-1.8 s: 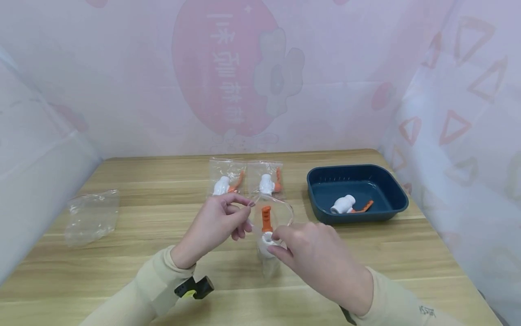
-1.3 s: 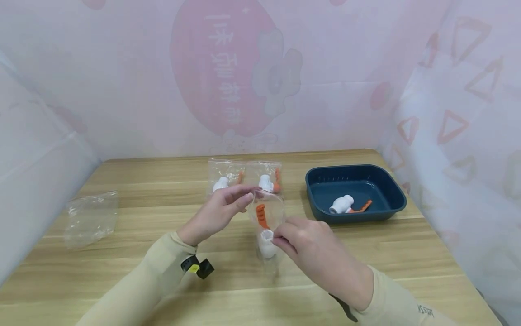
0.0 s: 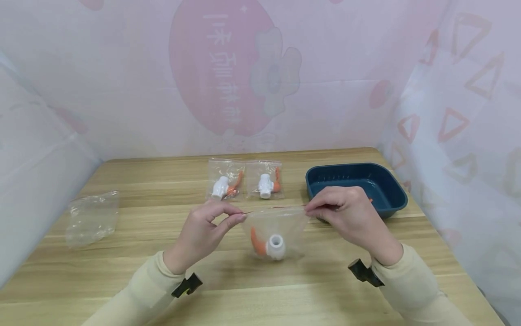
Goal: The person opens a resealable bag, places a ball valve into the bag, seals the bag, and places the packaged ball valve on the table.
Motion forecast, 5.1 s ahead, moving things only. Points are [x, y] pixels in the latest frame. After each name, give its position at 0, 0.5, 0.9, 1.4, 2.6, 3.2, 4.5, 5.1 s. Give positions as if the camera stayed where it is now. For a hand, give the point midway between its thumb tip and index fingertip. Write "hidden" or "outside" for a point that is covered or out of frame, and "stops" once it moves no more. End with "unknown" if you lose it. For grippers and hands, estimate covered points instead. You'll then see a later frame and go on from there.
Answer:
right hand: [299, 212] [300, 210] [303, 209] [275, 215] [257, 221] [265, 219] [272, 218] [278, 217]

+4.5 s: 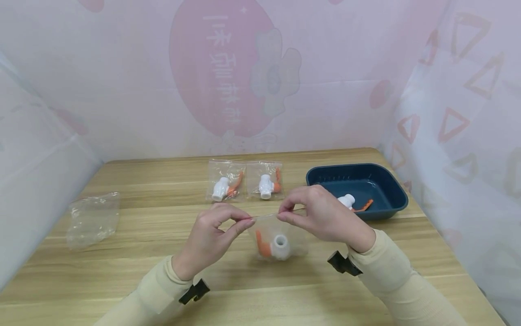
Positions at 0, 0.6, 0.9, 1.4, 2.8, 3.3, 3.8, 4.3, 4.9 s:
right hand: [272, 218] [278, 217] [280, 215] [284, 216] [294, 215] [299, 213] [302, 213] [309, 210] [260, 218]

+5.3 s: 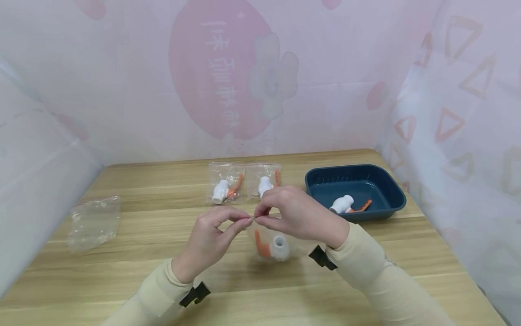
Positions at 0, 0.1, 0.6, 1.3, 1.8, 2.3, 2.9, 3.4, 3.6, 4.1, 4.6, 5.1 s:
clear resealable bag: [278, 239] [278, 239] [279, 239] [278, 238] [277, 238] [277, 238] [276, 238] [276, 238] [275, 237] [277, 237] [277, 235] [271, 249]
white ball valve with orange handle: [276, 247] [276, 247] [276, 247] [275, 248] [275, 248] [274, 248] [274, 249] [273, 249] [273, 248] [274, 248] [272, 244] [269, 266]
left hand: [244, 222] [244, 222] [245, 223] [245, 224] [244, 223] [242, 223] [241, 223] [240, 222] [239, 222] [240, 221] [238, 221] [232, 225]
right hand: [250, 220] [251, 221] [253, 221] [263, 221] [273, 220] [284, 219] [290, 218] [295, 216] [298, 215] [306, 213] [307, 213] [299, 218]

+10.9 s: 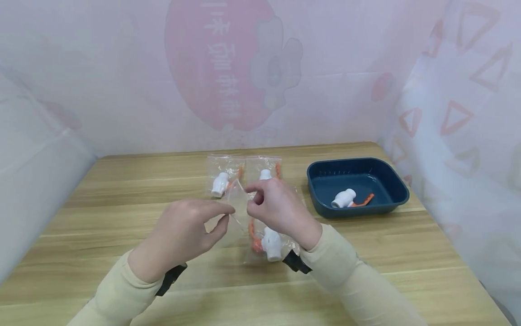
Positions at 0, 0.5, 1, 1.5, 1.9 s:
clear resealable bag: [238, 213] [232, 211] [230, 208] [227, 210] [226, 218]
left hand: [223, 215] [222, 204] [203, 210] [204, 202] [206, 204]

